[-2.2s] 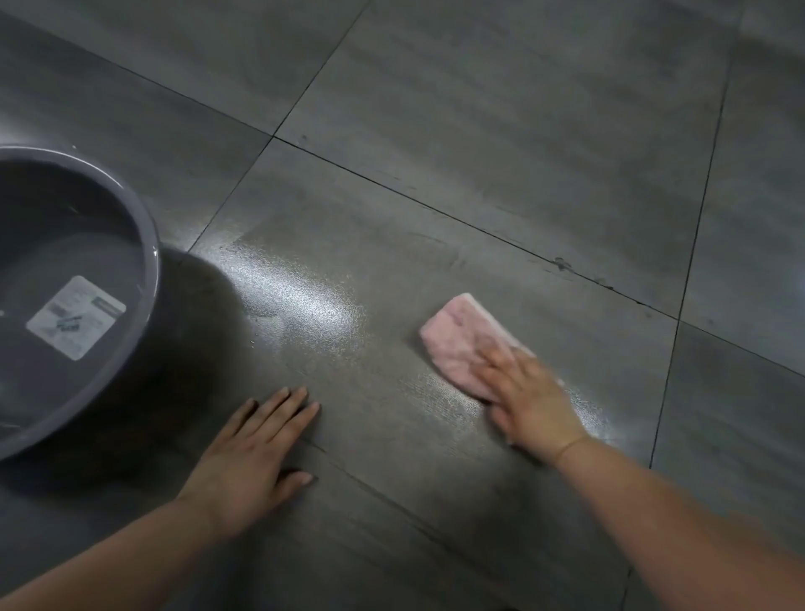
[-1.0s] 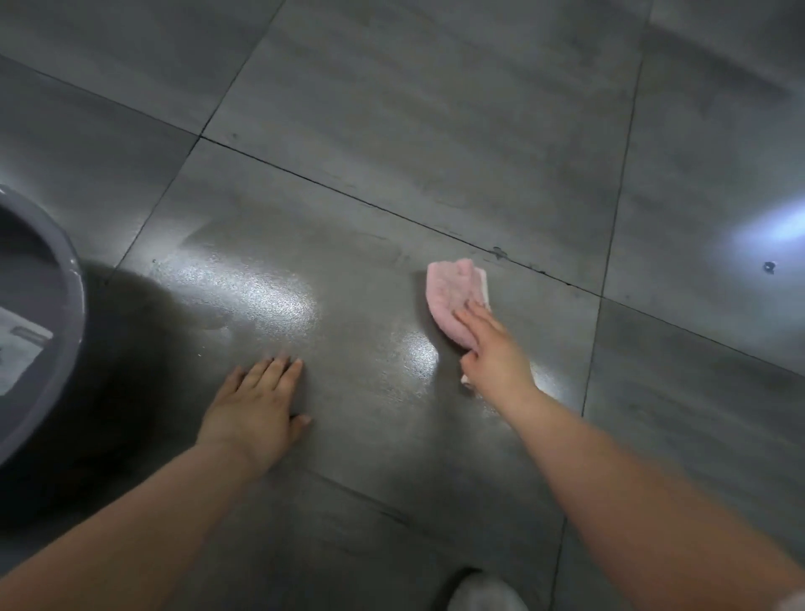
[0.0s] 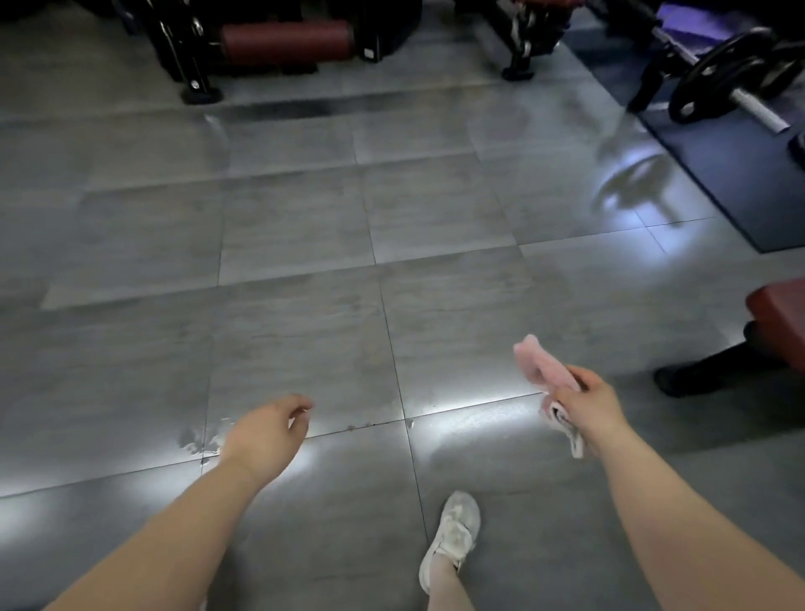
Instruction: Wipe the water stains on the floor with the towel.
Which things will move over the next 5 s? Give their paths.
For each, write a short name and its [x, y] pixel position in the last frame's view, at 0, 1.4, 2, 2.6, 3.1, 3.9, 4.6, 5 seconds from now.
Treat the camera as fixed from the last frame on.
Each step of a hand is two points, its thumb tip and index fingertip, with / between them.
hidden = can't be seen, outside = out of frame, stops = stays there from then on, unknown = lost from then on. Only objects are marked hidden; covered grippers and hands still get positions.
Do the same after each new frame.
pink towel: [551, 383] [377, 402] [370, 359] [381, 340] [450, 350] [421, 358] [382, 404] [412, 361]
left hand: [303, 404]/[310, 395] [344, 380]/[336, 364] [343, 390]/[325, 370] [343, 390]/[324, 369] [380, 364]/[368, 362] [382, 375]/[376, 352] [348, 389]/[333, 362] [346, 390]/[334, 363]
right hand: [555, 392]/[549, 375] [401, 418]/[386, 412] [377, 380]/[365, 365] [383, 364]/[372, 342] [439, 366]/[445, 348] [417, 377]/[413, 362] [395, 416]/[382, 413] [411, 380]/[407, 367]

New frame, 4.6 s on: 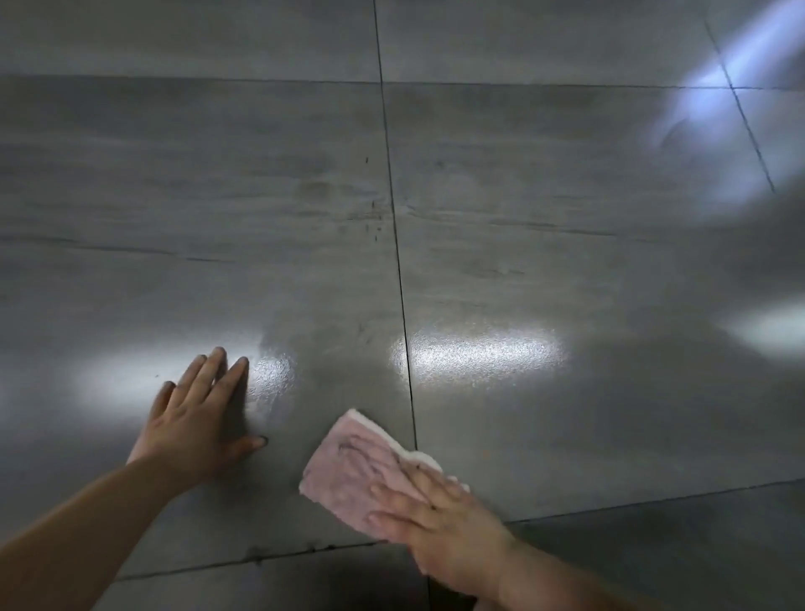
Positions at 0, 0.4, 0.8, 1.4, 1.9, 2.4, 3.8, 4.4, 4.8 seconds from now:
pink towel: [371, 480] [470, 363] [376, 415] [259, 352] [292, 307] [351, 252] hidden hidden outside
left hand: [272, 428]/[235, 342] [266, 431]/[237, 344] [238, 426]/[197, 350] [226, 421]/[145, 346] [226, 421]/[169, 340] [178, 428]/[88, 369] unknown
right hand: [405, 525]/[367, 515] [464, 424]/[453, 378] [427, 434]/[394, 405] [311, 375]/[283, 347] [316, 366]/[311, 322] [376, 326]/[364, 285] unknown

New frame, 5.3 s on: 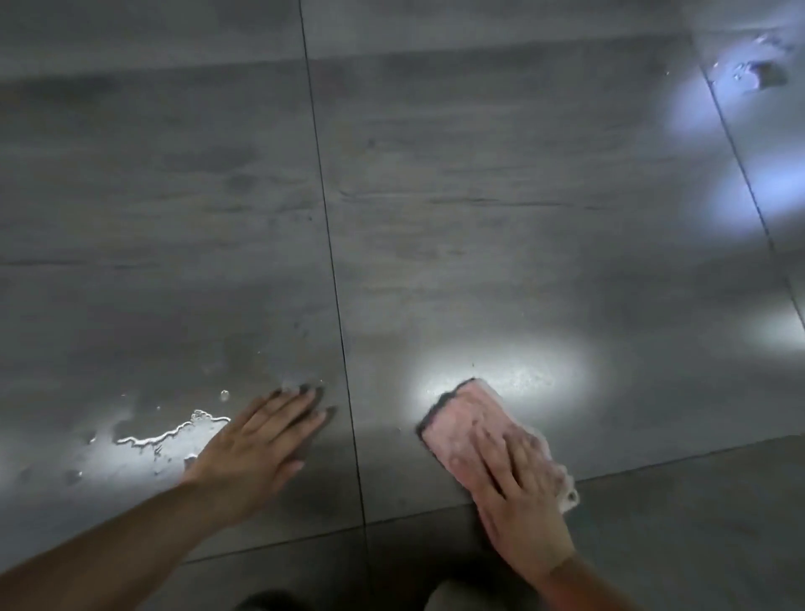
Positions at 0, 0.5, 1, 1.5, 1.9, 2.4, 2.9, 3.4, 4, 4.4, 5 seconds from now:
pink towel: [487, 445] [390, 437] [299, 384] [227, 383] [278, 250] [213, 246] [167, 255] [76, 371] outside [140, 323] [243, 277]
left hand: [300, 463]/[324, 406] [251, 450]/[250, 388] [104, 521]/outside [70, 529]/outside [66, 558]/outside [62, 557]/outside [51, 553]/outside [42, 595]/outside [45, 598]/outside [41, 601]/outside outside
right hand: [480, 477]/[453, 434] [400, 468]/[367, 453] [316, 426]/[283, 400] [246, 427]/[215, 410] [270, 284]/[263, 250] [225, 275]/[195, 241] [176, 282]/[165, 258] [103, 389]/[97, 383] [62, 531]/outside [139, 376]/[134, 344] [258, 315]/[245, 279]

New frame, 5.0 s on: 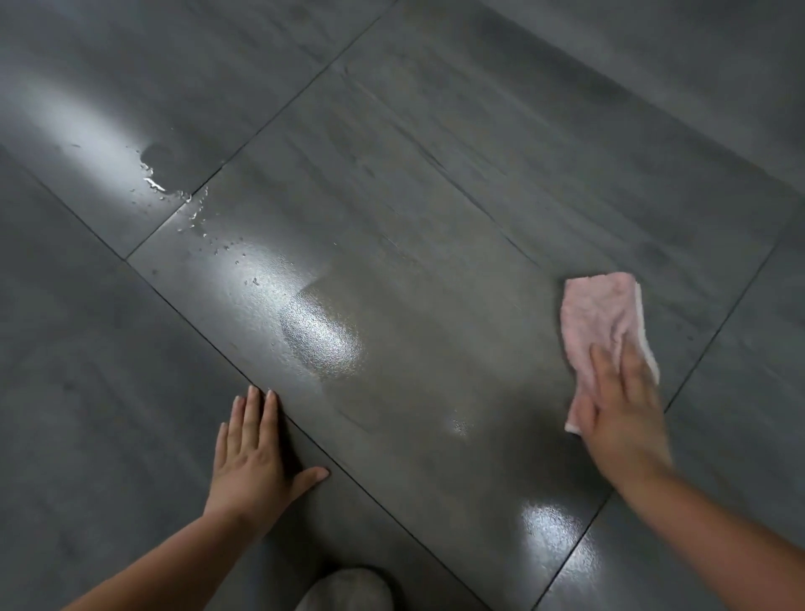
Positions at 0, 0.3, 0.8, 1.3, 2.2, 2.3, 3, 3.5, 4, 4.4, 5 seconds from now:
pink towel: [606, 344] [406, 446] [519, 382] [520, 329] [747, 301] hidden hidden [159, 0] [272, 85] [113, 128] [89, 208]
left hand: [325, 476]/[263, 379] [332, 478]/[268, 389] [333, 478]/[272, 385] [282, 428]/[236, 342] outside/[3, 281] unknown
right hand: [591, 384]/[601, 344] [438, 509]/[409, 463] [503, 441]/[499, 386] [506, 379]/[526, 332] [761, 349]/[724, 264] unknown

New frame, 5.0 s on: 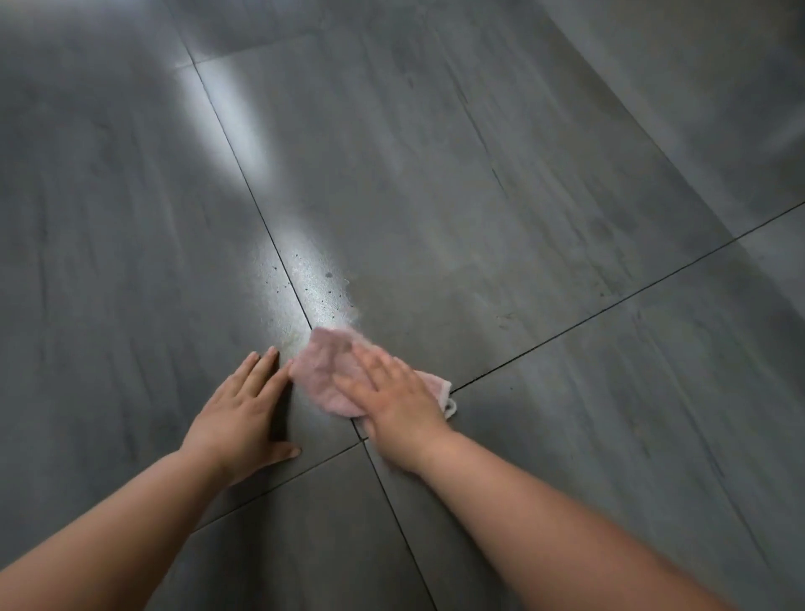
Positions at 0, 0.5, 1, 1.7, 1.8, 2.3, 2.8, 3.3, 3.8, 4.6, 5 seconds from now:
pink towel: [356, 378] [505, 365] [656, 411] [606, 393] [531, 379] [450, 255] [380, 244] [351, 451] [513, 450] [444, 418] [611, 347]
left hand: [312, 438]/[290, 340] [289, 460]/[262, 355] [273, 473]/[257, 367] [230, 455]/[195, 379] [244, 454]/[195, 378] [232, 484]/[184, 380] [231, 484]/[165, 389] [236, 487]/[189, 380] [318, 524]/[259, 400] [305, 519]/[267, 400] [257, 482]/[211, 384]
right hand: [363, 396]/[330, 362] [490, 391]/[482, 336] [620, 431]/[645, 400] [575, 406]/[602, 375] [503, 412]/[521, 364] [432, 279]/[441, 245] [385, 276]/[371, 242] [388, 487]/[353, 458] [485, 509]/[494, 434] [453, 472]/[439, 417] [591, 369]/[609, 335]

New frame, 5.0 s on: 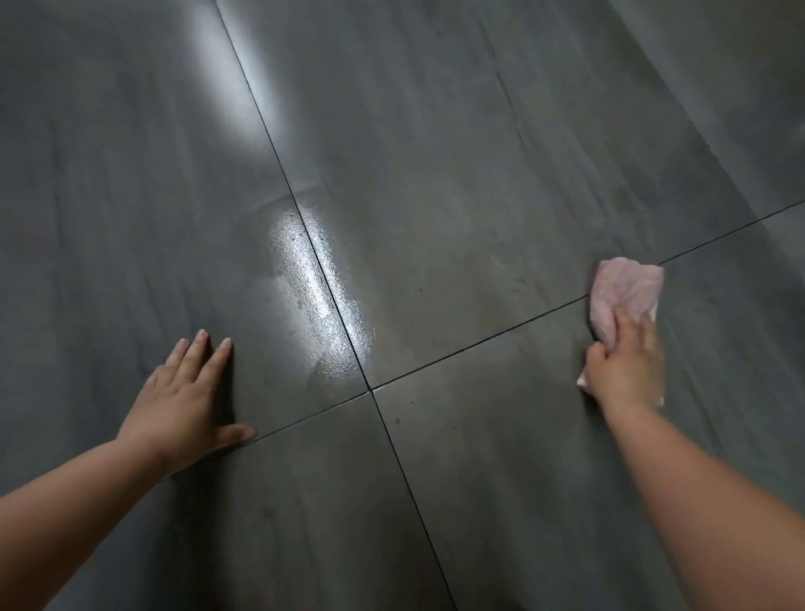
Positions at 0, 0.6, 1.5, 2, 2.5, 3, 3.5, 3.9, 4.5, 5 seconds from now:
pink towel: [624, 315] [424, 266] hidden hidden hidden outside outside outside outside outside
left hand: [267, 419]/[225, 323] [279, 399]/[232, 335] unknown
right hand: [602, 335]/[623, 305] [439, 289]/[422, 245] unknown

